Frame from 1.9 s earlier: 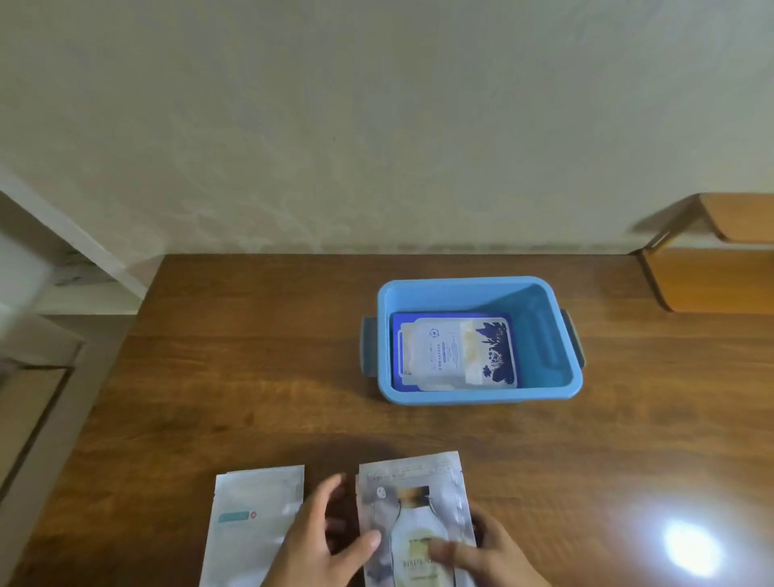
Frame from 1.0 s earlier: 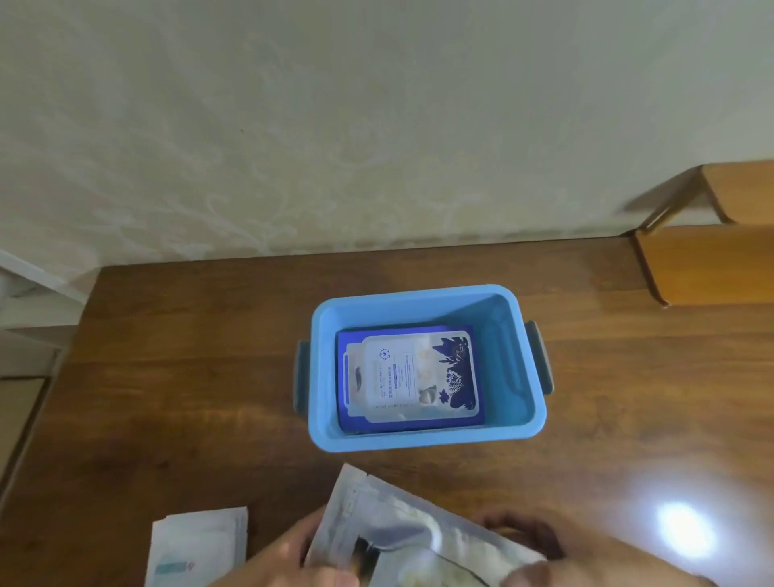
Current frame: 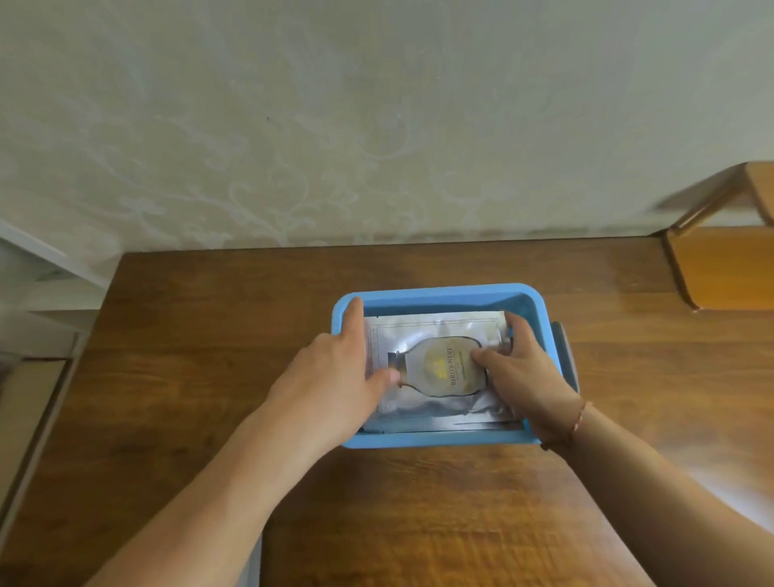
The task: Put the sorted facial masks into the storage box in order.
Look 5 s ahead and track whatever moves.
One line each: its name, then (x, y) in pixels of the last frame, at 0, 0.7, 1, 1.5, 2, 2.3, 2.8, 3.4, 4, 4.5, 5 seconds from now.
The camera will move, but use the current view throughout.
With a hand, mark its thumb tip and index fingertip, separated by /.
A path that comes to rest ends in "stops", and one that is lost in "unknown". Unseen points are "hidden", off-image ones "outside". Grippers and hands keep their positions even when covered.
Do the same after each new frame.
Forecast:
stack of silver facial mask packets: (435, 369) (431, 375) (425, 378) (429, 376) (425, 379) (425, 387) (431, 386) (424, 390) (425, 392) (424, 391) (418, 392)
blue plastic storage box: (447, 367) (447, 367) (447, 367) (447, 367) (447, 367) (447, 367) (447, 367) (447, 367) (447, 367) (436, 380) (430, 384)
left hand: (395, 362)/(360, 290) (451, 362)/(412, 350) (456, 403)/(432, 327) (437, 415)/(432, 330) (393, 432)/(434, 324) (381, 439)/(432, 325) (426, 397)/(426, 336) (445, 383)/(424, 351) (447, 374)/(426, 349) (389, 358)/(403, 337) (371, 441)/(415, 345)
right hand: (472, 347)/(479, 321) (472, 363)/(464, 375) (453, 401)/(473, 344) (459, 362)/(474, 292) (436, 422)/(424, 315) (439, 426)/(426, 312) (491, 383)/(485, 385) (483, 325)/(449, 362) (478, 325)/(446, 363) (456, 362)/(473, 337) (419, 425)/(412, 336)

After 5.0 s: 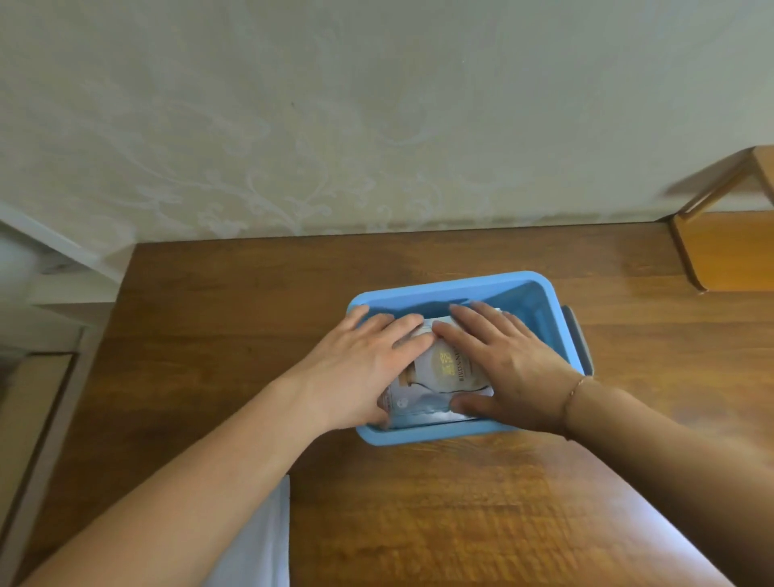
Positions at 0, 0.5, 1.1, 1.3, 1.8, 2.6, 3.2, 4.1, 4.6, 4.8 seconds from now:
stack of white facial mask packets: (260, 545) (260, 545) (260, 545) (260, 545) (260, 545) (260, 545) (260, 545) (260, 545) (236, 563) (253, 566)
left hand: (398, 417)/(441, 324) (363, 364)/(336, 324) (376, 332)/(352, 289) (414, 390)/(414, 342) (411, 401)/(412, 318) (350, 363)/(365, 318) (256, 416)/(255, 378) (221, 501)/(193, 473) (190, 542)/(189, 533) (212, 547)/(211, 538)
right hand: (446, 401)/(435, 316) (468, 348)/(507, 298) (449, 348)/(467, 285) (454, 399)/(429, 342) (446, 404)/(427, 331) (435, 395)/(406, 335) (387, 402)/(367, 333) (413, 404)/(379, 368) (274, 553)/(277, 548) (263, 551)/(296, 528)

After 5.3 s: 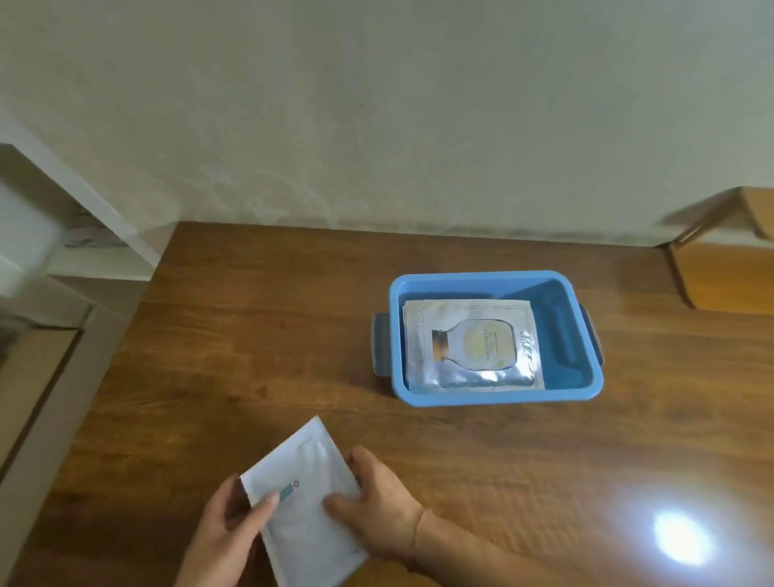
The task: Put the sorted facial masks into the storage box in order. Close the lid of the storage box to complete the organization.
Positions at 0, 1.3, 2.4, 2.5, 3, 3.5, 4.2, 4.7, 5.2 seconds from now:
stack of white facial mask packets: (306, 508) (502, 336) (524, 322) (534, 321) (584, 315) outside outside hidden hidden
white box lid with gray handle: hidden hidden outside outside outside outside outside (542, 306) (501, 329)
left hand: (284, 491)/(255, 469) (468, 329)/(432, 288) (500, 360)/(487, 290) (503, 366)/(492, 287) (522, 369)/(495, 272) outside outside (427, 306)/(410, 267) (410, 331)/(386, 293)
right hand: (320, 494)/(327, 469) (516, 337)/(520, 297) (482, 365)/(491, 291) (480, 368)/(492, 292) (498, 363)/(519, 286) outside outside (615, 322)/(635, 288) (564, 342)/(589, 313)

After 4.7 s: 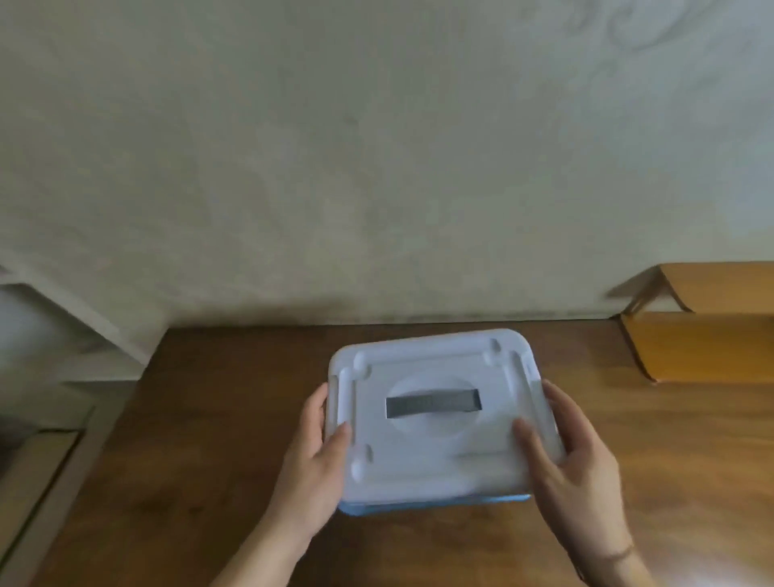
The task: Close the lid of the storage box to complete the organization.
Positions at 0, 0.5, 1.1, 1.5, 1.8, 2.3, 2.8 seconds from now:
blue plastic storage box: (435, 503) hidden hidden hidden hidden hidden (425, 438)
white box lid with gray handle: (438, 414) (422, 432) (424, 434) (424, 435) (423, 435) (423, 435) (422, 374)
left hand: (346, 416)/(334, 377) (344, 436)/(324, 398) (358, 447)/(321, 427) (353, 448)/(334, 440) (350, 445)/(322, 432) (365, 485)/(319, 429) (373, 435)/(329, 377)
right hand: (516, 422)/(536, 385) (491, 437)/(517, 403) (497, 448)/(516, 420) (497, 440)/(531, 403) (506, 441)/(528, 409) (487, 474)/(513, 419) (474, 427)/(505, 371)

